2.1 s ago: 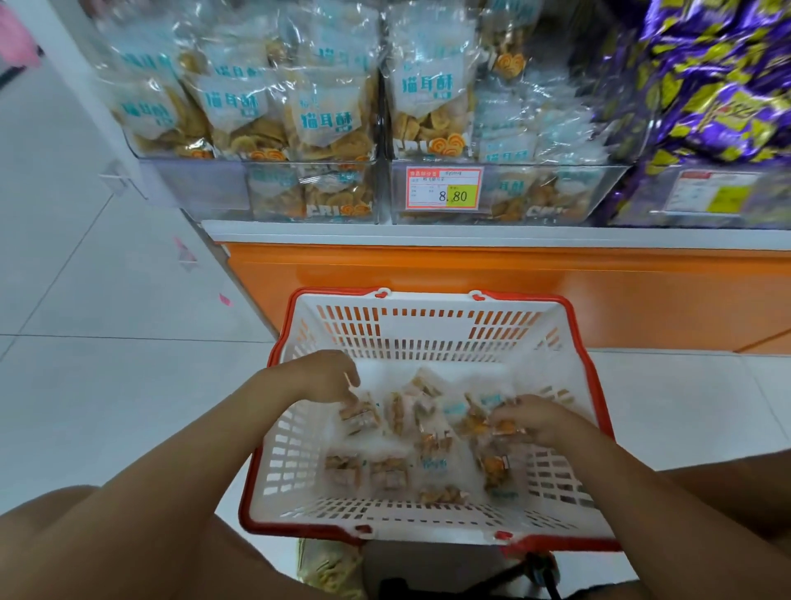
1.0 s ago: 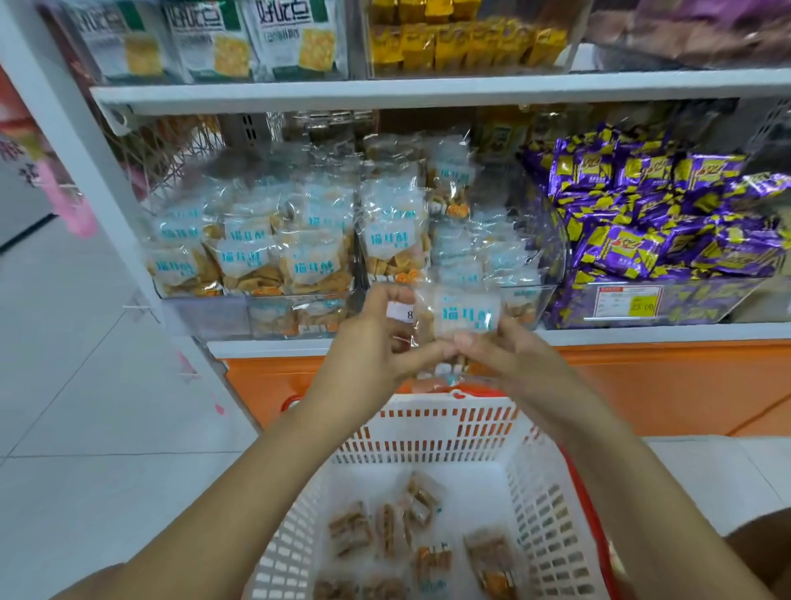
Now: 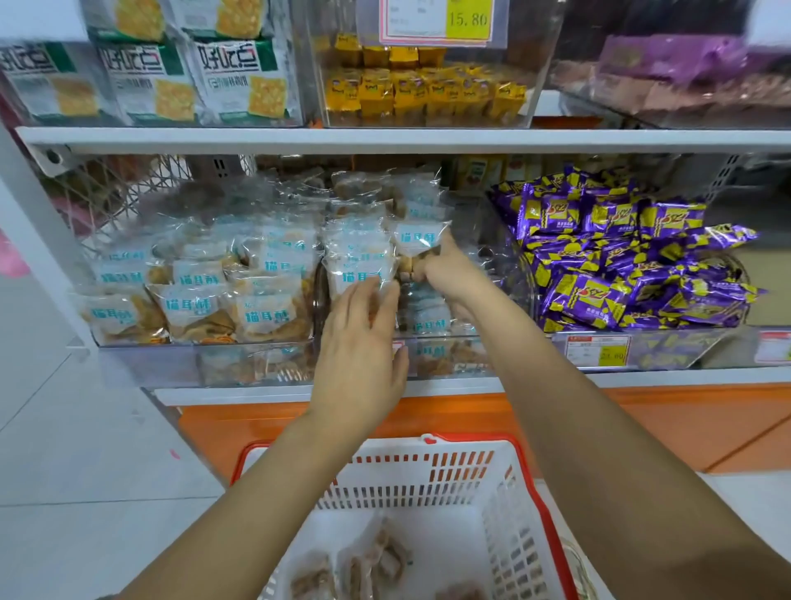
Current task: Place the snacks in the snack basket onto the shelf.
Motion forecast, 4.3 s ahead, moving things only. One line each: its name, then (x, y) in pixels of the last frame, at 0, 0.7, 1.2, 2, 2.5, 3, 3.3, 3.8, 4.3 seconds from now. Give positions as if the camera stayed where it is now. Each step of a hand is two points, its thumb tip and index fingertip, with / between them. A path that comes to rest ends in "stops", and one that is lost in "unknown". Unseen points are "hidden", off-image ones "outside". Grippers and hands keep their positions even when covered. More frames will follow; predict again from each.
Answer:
clear snack packet with teal label: (356, 574) (356, 574) (356, 574) (348, 564) (334, 507) (373, 475) (427, 442) (435, 373) (448, 346)
clear snack packet with teal label: (388, 552) (388, 552) (388, 552) (377, 530) (366, 463) (458, 371) (436, 453) (449, 384) (508, 401)
left hand: (399, 350)/(387, 292) (347, 481)/(323, 508) (262, 586)/(255, 568) (262, 571)/(261, 550) (322, 506)/(325, 504) (359, 485)/(374, 470) (388, 426)/(413, 436) (455, 391)/(448, 372) (421, 316)/(459, 345)
right hand: (406, 273)/(435, 231) (408, 450)/(440, 477) outside (369, 588)/(349, 571) (368, 477)/(349, 456) (460, 394)/(459, 378) (462, 448)/(437, 445) (508, 385)/(516, 375) (532, 365)/(534, 364)

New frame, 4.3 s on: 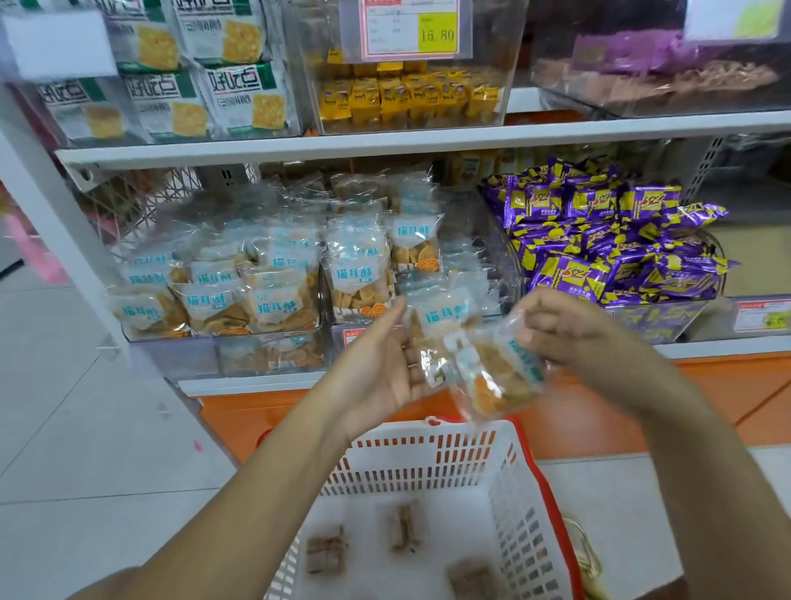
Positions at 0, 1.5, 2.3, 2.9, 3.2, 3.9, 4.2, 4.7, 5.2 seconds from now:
clear snack packet with teal label: (439, 324) (415, 272) (410, 272) (422, 274) (421, 278) (416, 274) stops
clear snack packet with teal label: (494, 370) (417, 278) (412, 268) (426, 237) (477, 193) (450, 190) (455, 198) stops
left hand: (412, 297)/(450, 324) (372, 274)/(366, 247) (386, 264)/(371, 263) (440, 211)/(422, 213) (443, 293)/(429, 208) (416, 278)/(405, 201) (419, 276)/(422, 215) (382, 387)/(362, 406) (292, 557)/(294, 546)
right hand: (513, 336)/(514, 335) (422, 277)/(418, 262) (414, 261)/(435, 218) (423, 258)/(428, 244) (480, 200)/(498, 201) (470, 188)/(477, 168) (475, 194)/(473, 198) (435, 438)/(462, 453) outside/(488, 559)

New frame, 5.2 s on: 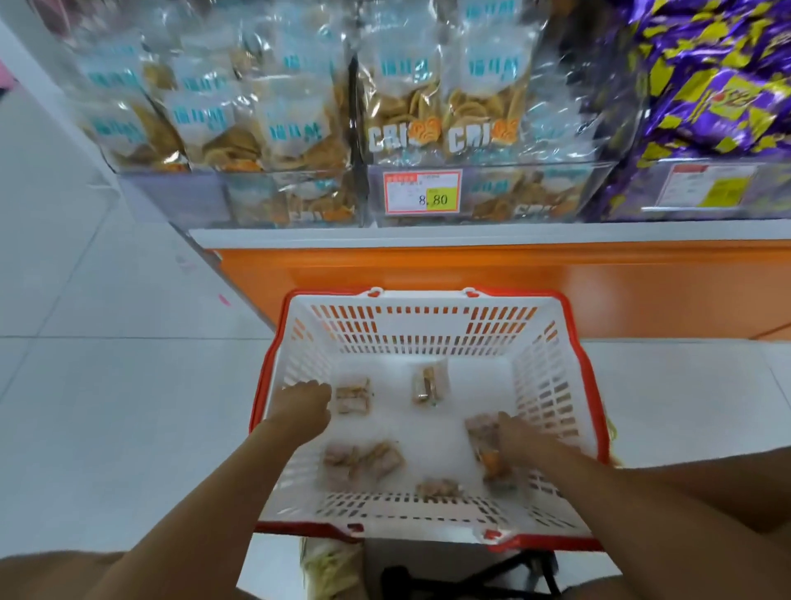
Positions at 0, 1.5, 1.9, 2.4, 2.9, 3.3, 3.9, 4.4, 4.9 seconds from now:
clear snack packet with teal label: (428, 384) (442, 341) (461, 315) (503, 298) (541, 278) (560, 276) (571, 268) (611, 186) (660, 11)
clear snack packet with teal label: (493, 465) (507, 308) (510, 308) (602, 272) (609, 265) (664, 242) (601, 270) (623, 202) (669, 23)
left hand: (323, 403)/(324, 394) (429, 344)/(436, 335) (475, 327)/(481, 299) (519, 317)/(506, 290) (547, 236)/(531, 242) (556, 277)/(551, 243) (607, 331)/(561, 225) (617, 273)/(642, 110) (547, 108)/(540, 15)
right hand: (492, 455)/(504, 418) (501, 330)/(500, 286) (487, 371)/(503, 288) (599, 289)/(606, 252) (640, 250)/(601, 269) (677, 234)/(665, 230) (602, 345)/(603, 267) (599, 279)/(586, 168) (613, 79)/outside

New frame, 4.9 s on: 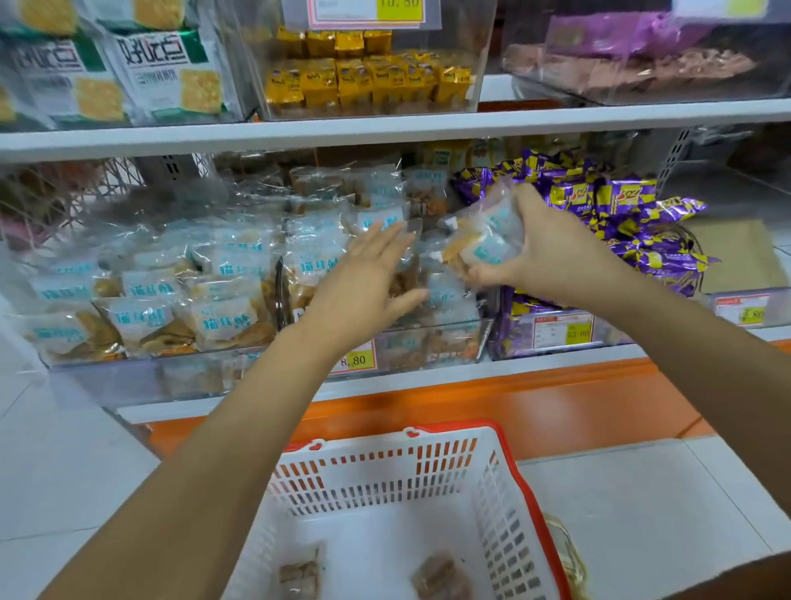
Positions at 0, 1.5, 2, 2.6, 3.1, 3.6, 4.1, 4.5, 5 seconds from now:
clear snack packet with teal label: (480, 235) (433, 196) (425, 198) (426, 185) stops
clear snack packet with teal label: (487, 241) (436, 208) (433, 217) (439, 230) stops
clear snack packet with teal label: (299, 576) (299, 576) (299, 576) (299, 576) (302, 564) (315, 532) (366, 518) (388, 487) (402, 453)
clear snack packet with teal label: (441, 578) (441, 578) (441, 578) (441, 578) (437, 583) (419, 554) (432, 478) (439, 441) (433, 439)
left hand: (428, 288)/(413, 228) (401, 299)/(392, 238) (403, 300)/(396, 234) (338, 465)/(316, 494) outside/(292, 557) (318, 547)/(310, 520) (362, 518)/(372, 514) (395, 501)/(389, 473) (394, 413)/(412, 420)
right hand: (463, 273)/(494, 216) (433, 221)/(421, 176) (437, 235)/(422, 177) (382, 464)/(414, 480) (468, 599)/(416, 560) (420, 548)/(412, 543) (435, 493)/(426, 477) (443, 466)/(429, 431) (449, 452)/(434, 425)

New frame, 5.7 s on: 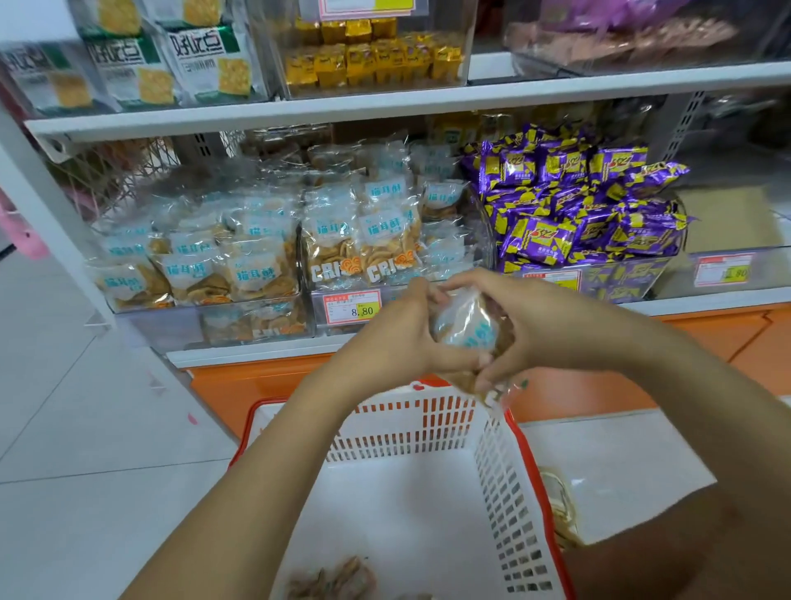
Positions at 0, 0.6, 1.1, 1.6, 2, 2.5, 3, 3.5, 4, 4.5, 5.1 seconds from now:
clear snack packet with teal label: (462, 336) (453, 264) (445, 202) (443, 202) (437, 199) (438, 197) (445, 194) (445, 186) hidden hidden hidden
clear snack packet with teal label: (473, 341) (463, 270) (449, 211) (447, 210) (440, 205) (442, 203) (448, 201) (449, 194) (441, 209) stops
left hand: (494, 357)/(455, 301) (470, 312)/(448, 239) (397, 255)/(388, 188) (401, 253)/(415, 208) (405, 255)/(410, 190) (388, 267)/(389, 215) (411, 265)/(403, 219) (425, 227)/(392, 158) (435, 220)/(420, 181) (404, 236)/(399, 214) (309, 560)/(308, 533)
right hand: (479, 396)/(432, 292) (469, 314)/(438, 245) (442, 210)/(453, 204) (442, 211)/(434, 175) (446, 199)/(442, 166) (445, 213)/(445, 175) (448, 170)/(445, 171) (440, 157)/(434, 169) (461, 211)/(445, 184) (438, 217)/(441, 221) (453, 580)/(416, 544)

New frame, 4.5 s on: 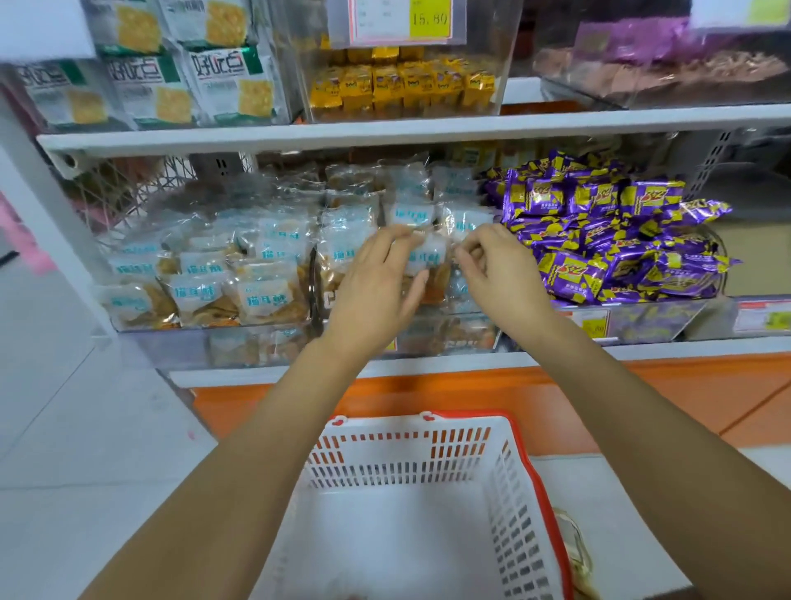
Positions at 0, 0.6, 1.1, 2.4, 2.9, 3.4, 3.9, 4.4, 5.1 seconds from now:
clear snack packet with teal label: hidden outside outside (417, 399) (442, 377) (481, 362) (500, 252) (467, 253) (464, 262)
clear snack packet with teal label: hidden outside outside (473, 406) (497, 404) (495, 376) (508, 259) (473, 262) (467, 271)
left hand: (423, 269)/(418, 244) outside/(304, 571) outside (401, 388)/(426, 383) (444, 364)/(452, 370) (463, 338)/(464, 349) (484, 291)/(456, 229) (423, 277)/(422, 227) (468, 281)/(432, 223)
right hand: (460, 249)/(462, 253) outside/(419, 590) outside (458, 431)/(485, 350) (481, 427)/(497, 406) (488, 379)/(488, 358) (493, 269)/(518, 231) (469, 279)/(477, 229) (472, 288)/(464, 235)

